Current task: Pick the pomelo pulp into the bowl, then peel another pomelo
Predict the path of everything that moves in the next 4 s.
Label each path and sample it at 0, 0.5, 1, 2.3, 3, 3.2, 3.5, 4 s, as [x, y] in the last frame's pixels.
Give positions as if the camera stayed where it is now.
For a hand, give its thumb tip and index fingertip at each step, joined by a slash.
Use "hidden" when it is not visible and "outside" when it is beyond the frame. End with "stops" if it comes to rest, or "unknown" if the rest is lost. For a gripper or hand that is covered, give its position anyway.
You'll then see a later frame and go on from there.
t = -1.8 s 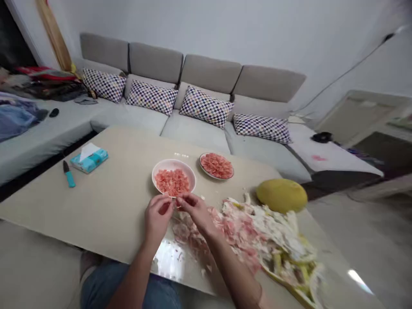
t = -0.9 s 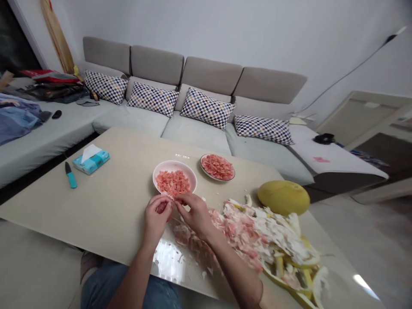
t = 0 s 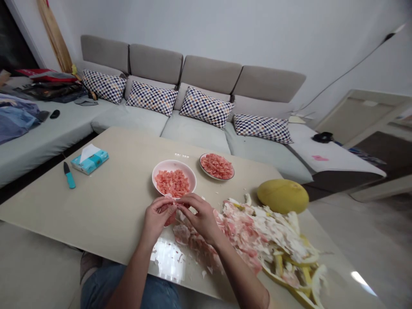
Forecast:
pink pomelo segment: [171, 214] [172, 212] [174, 210] [170, 217] [174, 221] [178, 225] [183, 225] [189, 228]
left hand: [175, 205]/[174, 201] [177, 207]/[178, 204] [177, 209]/[180, 209] [173, 207]/[174, 206] [178, 208]/[181, 209] [185, 217]/[183, 202] [190, 225]/[181, 200] [196, 238]/[190, 206]
right hand: [180, 206]/[175, 202] [183, 204]/[179, 204] [182, 206]/[180, 204] [186, 213]/[183, 207] [182, 212]/[178, 210] [202, 213]/[197, 213] [211, 223]/[206, 217] [195, 218]/[194, 228]

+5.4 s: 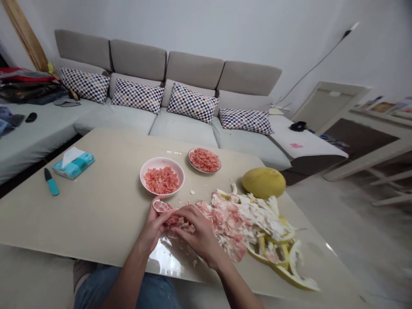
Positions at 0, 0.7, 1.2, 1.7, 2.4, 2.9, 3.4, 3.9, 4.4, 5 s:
pink pomelo segment: [170, 217] [167, 215] [163, 214] [161, 212] [157, 196] [156, 192] [153, 190] [153, 192] stops
left hand: [173, 211]/[164, 197] [169, 210]/[162, 204] [168, 206]/[159, 204] [166, 205]/[155, 203] [161, 188]/[154, 186] [157, 187]/[157, 186] [154, 186]/[153, 188] [153, 188]/[151, 189] [158, 188]/[156, 190] [156, 188]/[154, 191]
right hand: [175, 225]/[172, 215] [180, 213]/[178, 212] [170, 219]/[170, 207] [166, 217]/[166, 205] [165, 186]/[163, 186] [158, 182]/[157, 183] [158, 181]/[158, 180] [169, 174]/[166, 172] [160, 187]/[161, 192] [170, 182]/[165, 179]

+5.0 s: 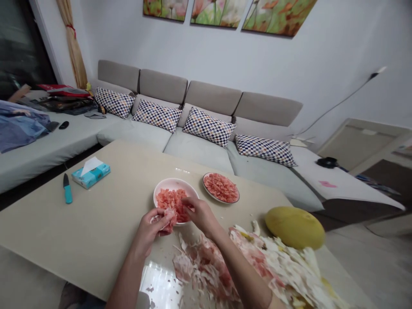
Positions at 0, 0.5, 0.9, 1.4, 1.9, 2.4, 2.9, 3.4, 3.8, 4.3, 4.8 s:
pink pomelo segment: [167, 220] [166, 218] [165, 220] [165, 220] [164, 216] [164, 218] [165, 221] [169, 226] [169, 226] [168, 226] [170, 232]
left hand: [172, 215]/[168, 216] [167, 212]/[163, 210] [168, 213]/[165, 212] [165, 213]/[164, 209] [165, 211]/[162, 210] [169, 211]/[165, 212] [172, 214]/[168, 208] [176, 220]/[175, 221] [174, 219]/[173, 221] [173, 218]/[171, 218] [174, 227]/[175, 229]
right hand: [185, 208]/[180, 204] [181, 208]/[179, 206] [173, 219]/[169, 217] [178, 212]/[177, 212] [176, 211]/[175, 207] [173, 212]/[170, 213] [175, 216]/[171, 215] [178, 221]/[173, 223] [177, 220]/[176, 219] [179, 221]/[176, 219] [178, 225]/[174, 226]

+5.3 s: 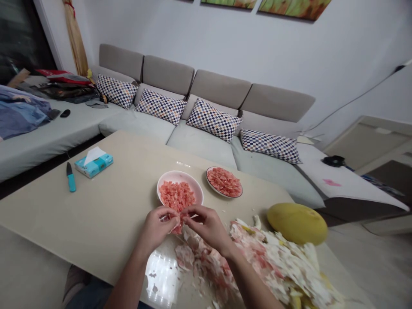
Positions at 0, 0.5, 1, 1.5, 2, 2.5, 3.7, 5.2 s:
pink pomelo segment: [175, 223] [176, 223] [178, 227] [171, 221] [171, 221] [170, 222] [184, 227] [192, 229]
left hand: [178, 217]/[180, 218] [181, 218]/[180, 219] [183, 220]/[181, 221] [175, 214]/[173, 212] [175, 216]/[173, 213] [174, 215]/[174, 217] [187, 220]/[180, 221] [199, 238]/[186, 211]
right hand: [183, 217]/[181, 215] [185, 219]/[183, 216] [187, 220]/[184, 217] [199, 203]/[196, 198] [179, 214]/[175, 205] [174, 211]/[177, 216] [184, 230]/[184, 216] [203, 233]/[202, 230]

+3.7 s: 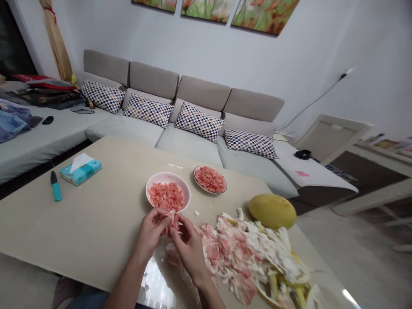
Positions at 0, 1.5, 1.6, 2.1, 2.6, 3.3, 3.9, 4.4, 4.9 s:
pink pomelo segment: [171, 223] [179, 225] [179, 226] [179, 228] [178, 227] [177, 230] [173, 230] [168, 232] [159, 232]
small pomelo piece with membrane: hidden hidden hidden hidden hidden hidden [190, 230] [189, 231] [199, 227]
left hand: [173, 217]/[168, 218] [184, 232]/[173, 209] [185, 233]/[177, 214] [186, 235]/[181, 221] [185, 236]/[181, 218] [185, 236]/[180, 219] [180, 235]/[176, 218] [177, 239]/[175, 225] [167, 244]/[169, 235]
right hand: [171, 226]/[172, 214] [188, 227]/[188, 224] [187, 230]/[187, 225] [189, 228]/[185, 227] [188, 228]/[184, 226] [186, 223]/[184, 228] [190, 224]/[184, 225] [188, 224]/[183, 226] [201, 214]/[196, 214]

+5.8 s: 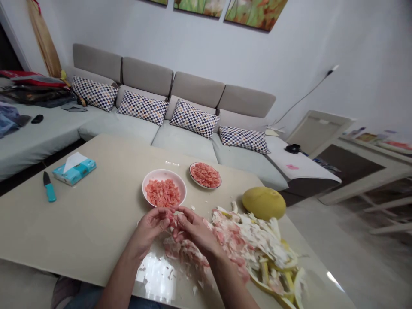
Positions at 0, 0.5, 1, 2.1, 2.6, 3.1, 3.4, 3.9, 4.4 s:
small pomelo piece with membrane: [173, 221] [171, 222] [170, 223] [162, 218] [167, 213] [160, 204] [164, 203] [172, 200] [176, 208]
left hand: [172, 218]/[172, 215] [173, 221]/[171, 218] [169, 216]/[171, 214] [164, 211]/[165, 212] [171, 213]/[169, 211] [166, 198]/[166, 200] [172, 182]/[169, 181] [171, 198]/[172, 191] [176, 202]/[176, 196]
right hand: [176, 215]/[172, 209] [178, 221]/[175, 225] [179, 223]/[173, 223] [177, 207]/[178, 212] [169, 210]/[171, 214] [193, 201]/[188, 199] [199, 206]/[196, 206] [208, 224]/[204, 218] [180, 216]/[177, 210]

